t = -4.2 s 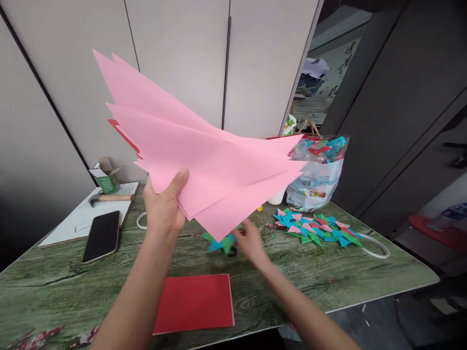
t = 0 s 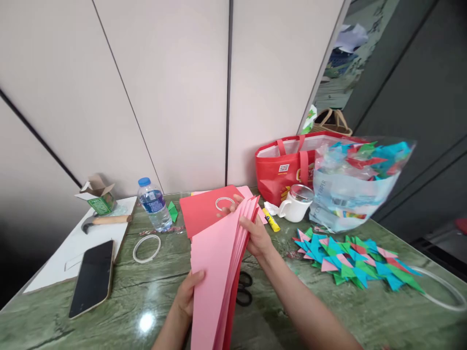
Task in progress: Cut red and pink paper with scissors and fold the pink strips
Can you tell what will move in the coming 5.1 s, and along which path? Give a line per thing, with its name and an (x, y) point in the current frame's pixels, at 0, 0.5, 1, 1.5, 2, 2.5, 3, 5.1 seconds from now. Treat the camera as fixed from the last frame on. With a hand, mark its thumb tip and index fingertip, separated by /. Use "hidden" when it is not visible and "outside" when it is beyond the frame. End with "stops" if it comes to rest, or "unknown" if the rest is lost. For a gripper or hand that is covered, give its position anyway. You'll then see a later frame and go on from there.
stack of pink and red paper triangles: (219, 272) (209, 268) (212, 255) (212, 254) (212, 255) (217, 262) (211, 258) (214, 261)
pile of multicolored folded paper pieces: (354, 261) (354, 261) (353, 259) (347, 258) (345, 258) (344, 256) (353, 257) (358, 266)
left hand: (207, 275)/(215, 267) (203, 273)/(209, 257) (203, 264)/(206, 258) (207, 263)/(208, 258) (207, 262)/(208, 256) (210, 267)/(213, 255) (209, 263)/(209, 251) (211, 269)/(207, 251)
right hand: (241, 218)/(236, 198) (226, 210)/(227, 201) (297, 239)/(305, 230) (336, 247)/(331, 245) (332, 258)/(325, 244) (327, 249)/(324, 232) (316, 263)/(316, 242) (269, 293)/(267, 268)

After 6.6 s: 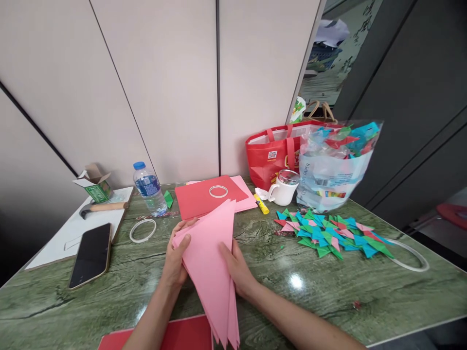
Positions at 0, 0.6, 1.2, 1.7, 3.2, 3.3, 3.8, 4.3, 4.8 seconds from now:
stack of pink and red paper triangles: (212, 262) (214, 268) (213, 276) (217, 275) (228, 230) (228, 235) (215, 263) (218, 262) (213, 262)
left hand: (190, 234)/(186, 222) (180, 233)/(191, 220) (203, 245)/(199, 226) (207, 244)/(209, 233) (229, 266)/(231, 272) (227, 275)/(237, 271) (203, 255)/(200, 223) (195, 237)/(200, 226) (204, 241)/(194, 222)
right hand: (221, 243)/(222, 235) (229, 236)/(223, 232) (253, 224)/(243, 207) (247, 221)/(244, 211) (237, 229)/(237, 219) (237, 230)/(236, 220) (221, 247)/(217, 236) (228, 233)/(226, 231) (224, 240)/(227, 225)

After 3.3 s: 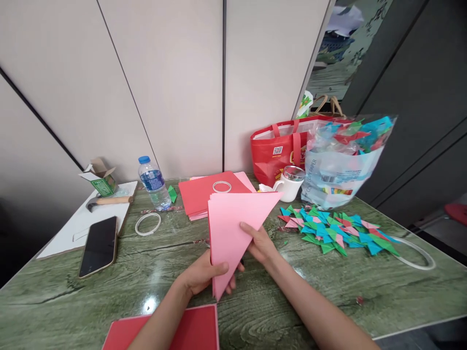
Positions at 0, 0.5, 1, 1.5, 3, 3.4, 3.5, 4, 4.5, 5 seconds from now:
stack of pink and red paper triangles: (232, 229) (220, 256) (222, 256) (217, 255) (212, 243) (221, 260) (219, 259) (214, 217) (234, 206) (224, 216)
black-handled scissors: (235, 262) (235, 262) (235, 262) (235, 262) (235, 262) (235, 262) (235, 262) (235, 262) (228, 255) (220, 251)
left hand: (232, 268)/(241, 264) (208, 248)/(204, 217) (200, 231)/(205, 220) (209, 235)/(198, 217) (201, 233)/(191, 215) (213, 242)/(208, 222) (209, 238)/(202, 219) (186, 222)/(186, 212) (224, 254)/(230, 255) (212, 246)/(220, 248)
right hand: (241, 225)/(240, 215) (225, 241)/(221, 231) (231, 227)/(230, 226) (228, 234)/(230, 220) (220, 249)/(216, 238) (244, 216)/(237, 220) (233, 226)/(229, 225) (231, 231)/(229, 224) (248, 219)/(244, 213) (240, 222)/(238, 213)

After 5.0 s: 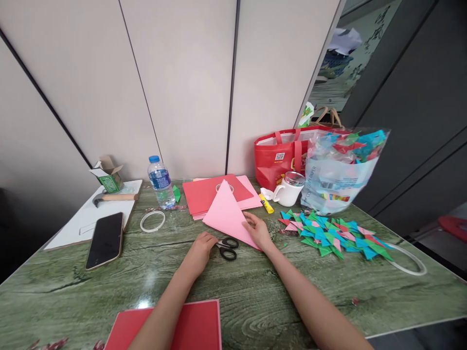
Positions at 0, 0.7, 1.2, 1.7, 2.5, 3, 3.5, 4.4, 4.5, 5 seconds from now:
stack of pink and red paper triangles: (228, 216) (226, 211) (227, 209) (226, 207) (229, 207) (232, 206) (232, 205) (222, 191) stops
black-handled scissors: (224, 247) (220, 244) (176, 232) (164, 240) stops
left hand: (215, 244)/(223, 245) (209, 241)/(219, 239) (196, 232)/(199, 228) (189, 239)/(197, 228) (211, 240)/(212, 222) (211, 229)/(208, 217) (208, 227)/(205, 214) (212, 229)/(209, 215) stops
right hand: (243, 222)/(241, 214) (238, 242)/(235, 226) (240, 234)/(239, 219) (249, 226)/(243, 216) (245, 227)/(236, 220) (238, 241)/(221, 233) (233, 238)/(221, 232) (236, 227)/(231, 225) (236, 228)/(232, 227) (247, 217)/(246, 218)

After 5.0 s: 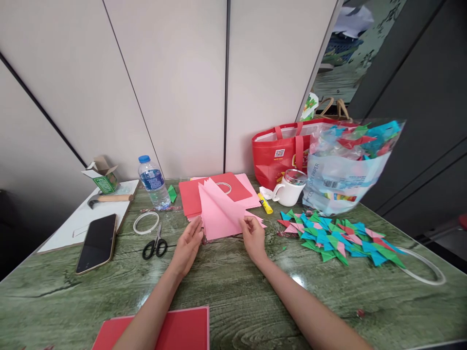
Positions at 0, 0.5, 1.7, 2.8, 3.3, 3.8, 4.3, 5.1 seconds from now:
creased pink square paper sheet: (228, 207) (221, 225) (216, 256) (219, 222) (220, 221) (220, 222) (221, 229) (223, 236)
left hand: (202, 232)/(200, 218) (184, 226)/(193, 216) (199, 247)/(203, 238) (187, 232)/(199, 220) (196, 232)/(199, 230) (199, 233)/(198, 226) (203, 241)/(196, 214) (202, 234)/(202, 230)
right hand: (242, 220)/(241, 220) (257, 218)/(255, 215) (242, 239)/(239, 232) (245, 229)/(245, 232) (244, 231)/(247, 236) (244, 230)/(247, 226) (247, 227)/(253, 212) (245, 229)/(248, 221)

